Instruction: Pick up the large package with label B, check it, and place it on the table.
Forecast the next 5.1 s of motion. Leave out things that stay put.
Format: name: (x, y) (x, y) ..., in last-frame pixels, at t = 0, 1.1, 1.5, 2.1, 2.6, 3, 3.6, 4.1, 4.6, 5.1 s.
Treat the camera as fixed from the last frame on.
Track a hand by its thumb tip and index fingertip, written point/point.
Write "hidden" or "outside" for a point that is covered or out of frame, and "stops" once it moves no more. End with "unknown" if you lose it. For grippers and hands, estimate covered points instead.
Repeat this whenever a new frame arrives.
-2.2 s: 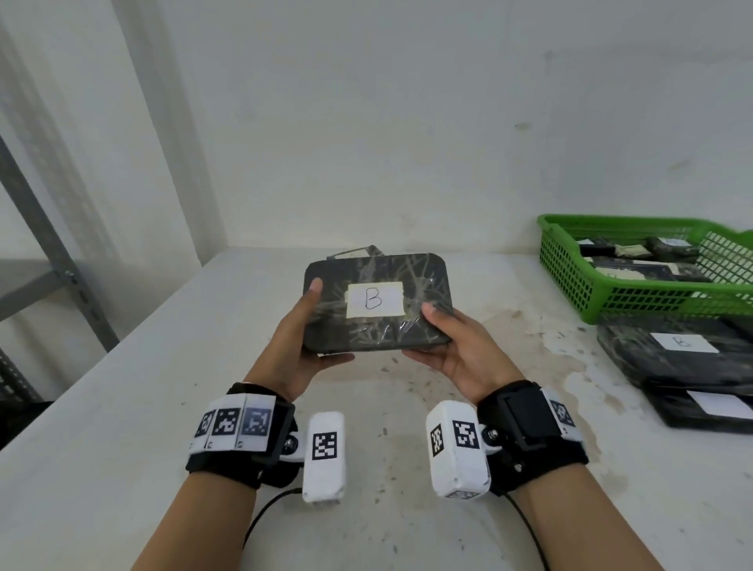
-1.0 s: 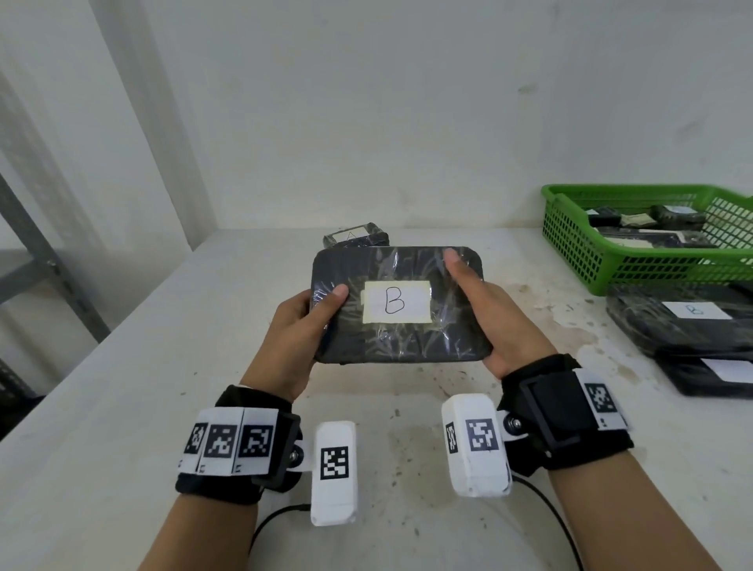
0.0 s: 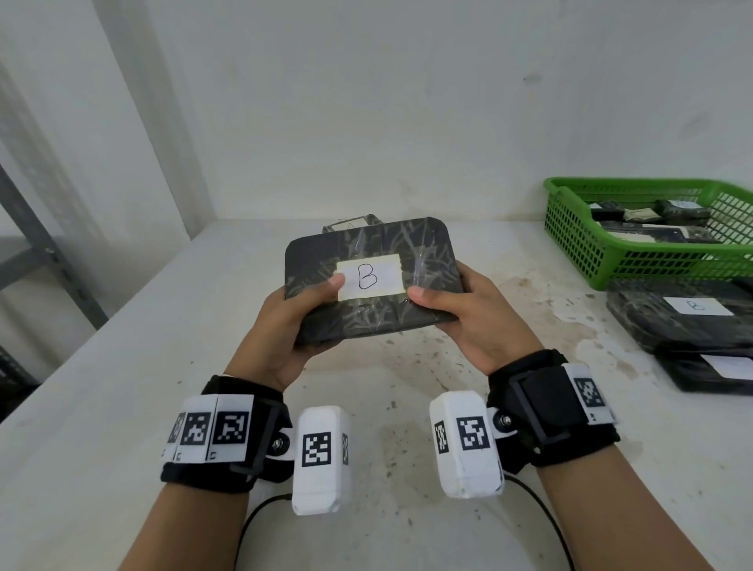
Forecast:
large black wrapped package labeled B: (373, 279) (410, 128) (423, 126) (430, 118) (472, 100) (464, 113) (456, 99) (456, 113) (441, 125) (436, 123)
left hand: (345, 280)/(343, 272) (379, 78)/(356, 92) (400, 59)/(370, 87) (390, 86)/(371, 84) (430, 102)/(417, 98) (349, 9)/(411, 76) (412, 48)/(408, 72) (418, 69)/(402, 93) (412, 106)/(385, 98) (413, 125)/(378, 93)
right hand: (409, 294)/(410, 265) (450, 109)/(476, 87) (467, 80)/(486, 83) (493, 51)/(499, 81) (528, 50)/(544, 51) (508, 98)/(540, 25) (536, 73)/(521, 75) (539, 73)/(515, 96) (503, 85)/(491, 98) (484, 118)/(478, 89)

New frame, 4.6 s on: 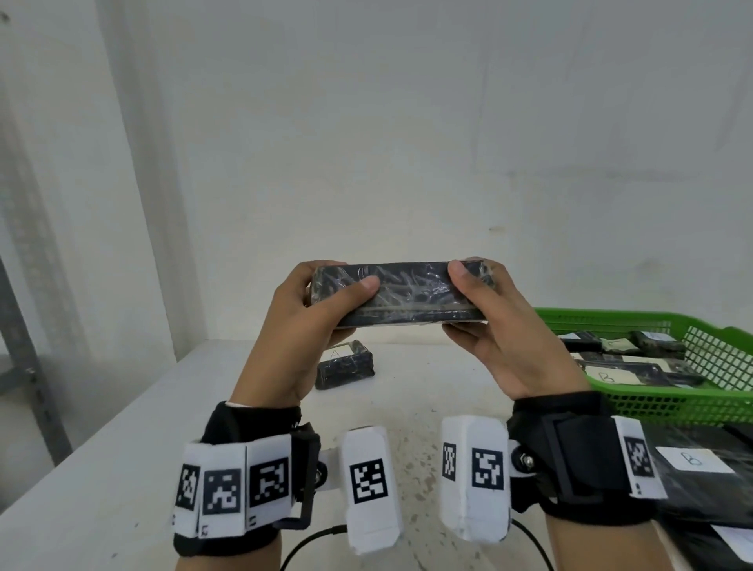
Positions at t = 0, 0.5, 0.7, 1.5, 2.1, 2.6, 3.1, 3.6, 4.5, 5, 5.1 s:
large black wrapped package labeled B: (404, 293) (398, 293) (392, 296) (417, 292) (395, 292) (388, 293) (391, 311) (399, 316) (410, 312) (400, 305) (400, 305)
left hand: (376, 280)/(356, 268) (377, 297)/(350, 263) (376, 298)/(349, 267) (403, 279)/(371, 260) (344, 254)/(342, 238) (352, 284)/(327, 257) (339, 265)/(353, 273) (344, 253)/(359, 277) (389, 300)/(353, 260) (344, 269)/(354, 268) (344, 266)/(355, 272)
right hand: (452, 268)/(448, 269) (436, 298)/(436, 263) (424, 316)/(429, 267) (456, 278)/(461, 256) (457, 257)/(435, 257) (438, 304)/(454, 247) (449, 284)/(437, 273) (459, 255)/(439, 285) (435, 264)/(454, 272) (418, 304)/(438, 271) (418, 325)/(434, 276)

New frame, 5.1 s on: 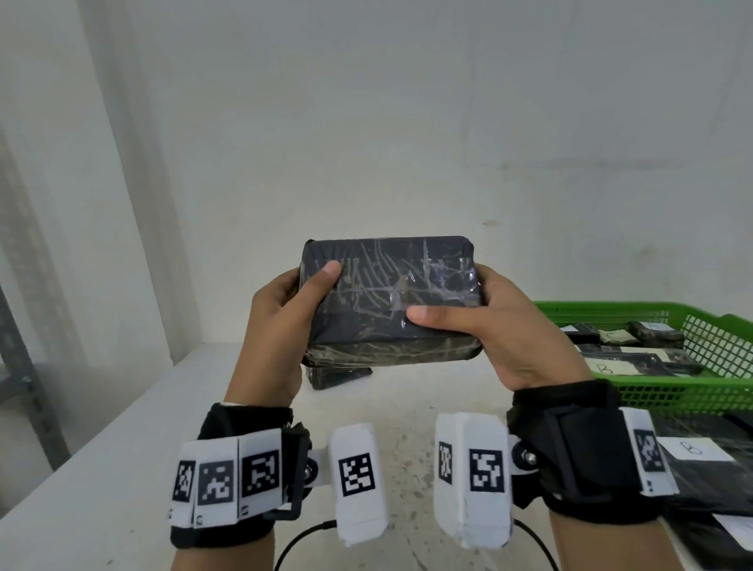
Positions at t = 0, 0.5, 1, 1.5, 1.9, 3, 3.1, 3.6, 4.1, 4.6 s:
large black wrapped package labeled B: (391, 300) (384, 295) (387, 292) (387, 290) (389, 291) (399, 284) (394, 278) (365, 263) (403, 278) (393, 291)
left hand: (333, 263)/(345, 269) (325, 254)/(332, 248) (324, 246)/(335, 255) (329, 249)/(329, 257) (358, 256)/(327, 248) (373, 290)/(337, 248) (367, 295)/(332, 251) (321, 274)/(305, 255) (341, 261)/(308, 215) (371, 263)/(369, 252)
right hand: (407, 320)/(425, 270) (396, 321)/(442, 246) (456, 256)/(456, 249) (448, 234)/(432, 254) (435, 247)/(434, 252) (407, 280)/(446, 245) (413, 266)/(442, 247) (459, 247)/(462, 238) (427, 263)/(424, 255) (446, 228)/(420, 254)

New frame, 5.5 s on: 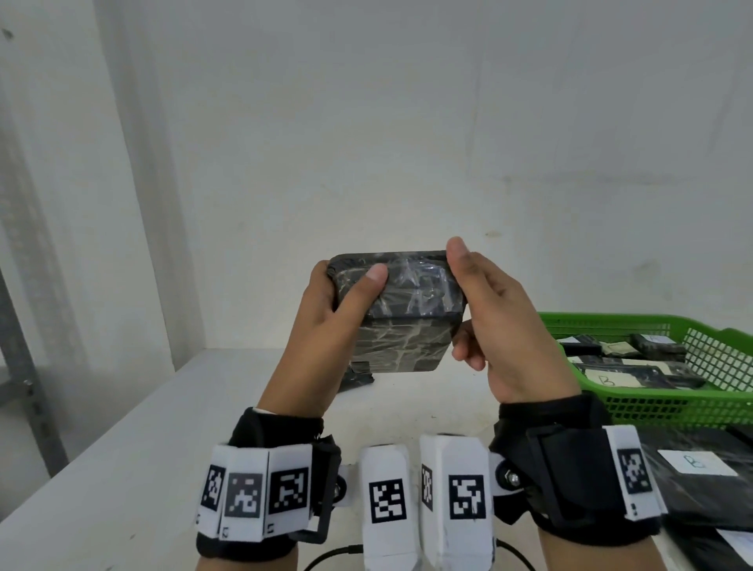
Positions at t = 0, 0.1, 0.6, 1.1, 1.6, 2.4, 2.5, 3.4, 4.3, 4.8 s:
large black wrapped package labeled B: (398, 310) (396, 311) (399, 309) (407, 306) (405, 301) (417, 316) (404, 298) (401, 289) (412, 295) (419, 297)
left hand: (377, 266)/(374, 264) (385, 265)/(371, 266) (380, 265)/(376, 265) (399, 286)/(381, 270) (389, 302)/(367, 259) (389, 336)/(355, 250) (381, 312)/(349, 248) (369, 276)/(371, 246) (396, 297)/(390, 268) (412, 318)/(402, 272)
right hand: (455, 237)/(430, 280) (453, 234)/(418, 280) (428, 246)/(425, 277) (412, 280)/(431, 282) (426, 280)/(427, 259) (453, 266)/(456, 261) (446, 270)/(446, 255) (439, 269)/(430, 243) (430, 289)/(439, 265) (442, 273)/(446, 263)

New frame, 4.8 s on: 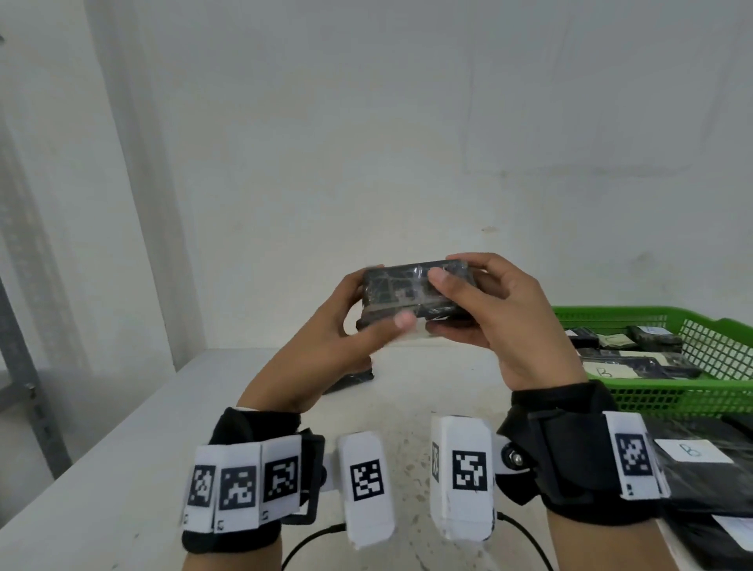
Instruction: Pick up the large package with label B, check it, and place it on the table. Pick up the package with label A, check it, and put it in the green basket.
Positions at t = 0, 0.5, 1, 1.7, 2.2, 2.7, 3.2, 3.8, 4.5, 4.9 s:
large black wrapped package labeled B: (416, 293) (371, 303) (484, 359) outside outside outside stops
small black wrapped package labeled A: (353, 378) (353, 378) (353, 378) (353, 378) (353, 378) (353, 378) (353, 378) (282, 345) (319, 439) (369, 476)
left hand: (408, 313)/(398, 268) (312, 262)/(339, 286) (421, 338)/(420, 348) outside outside (519, 498)/(506, 514) (284, 409)/(288, 413) (282, 410)/(285, 414) (350, 402)/(359, 371) (372, 415)/(383, 431)
right hand: (438, 268)/(442, 259) (455, 292)/(456, 281) (584, 348)/(563, 332) outside outside (653, 468)/(650, 457) (365, 345)/(389, 369) (364, 362)/(376, 370) (436, 421)/(435, 445) (438, 410)/(415, 417)

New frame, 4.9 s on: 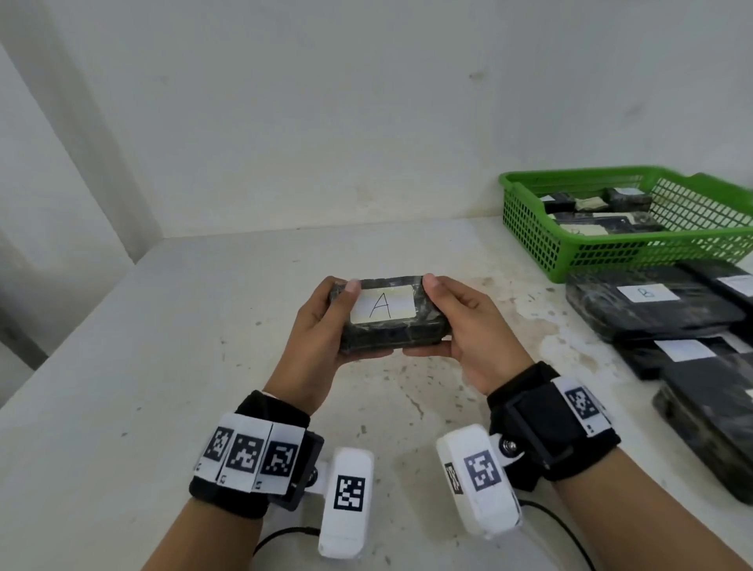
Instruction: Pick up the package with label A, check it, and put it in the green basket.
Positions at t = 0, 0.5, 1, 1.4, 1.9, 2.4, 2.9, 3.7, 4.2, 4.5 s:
small black wrapped package labeled A: (389, 313) (391, 319) (394, 310) (388, 302) (387, 293) (392, 299) (396, 297) (393, 304) (395, 306) (401, 306)
left hand: (359, 283)/(370, 297) (369, 288)/(373, 301) (373, 301)/(375, 288) (372, 302)/(365, 275) (363, 294)/(357, 256) (374, 312)/(360, 260) (355, 270)/(373, 276) (368, 282)/(381, 289) (367, 283)/(372, 297) (386, 297)/(383, 298)
right hand: (426, 273)/(402, 282) (417, 278)/(407, 295) (412, 281)/(411, 285) (414, 290)/(414, 253) (415, 293)/(413, 245) (401, 303)/(412, 266) (408, 315)/(418, 279) (432, 268)/(411, 282) (415, 272)/(405, 286) (412, 279)/(411, 289)

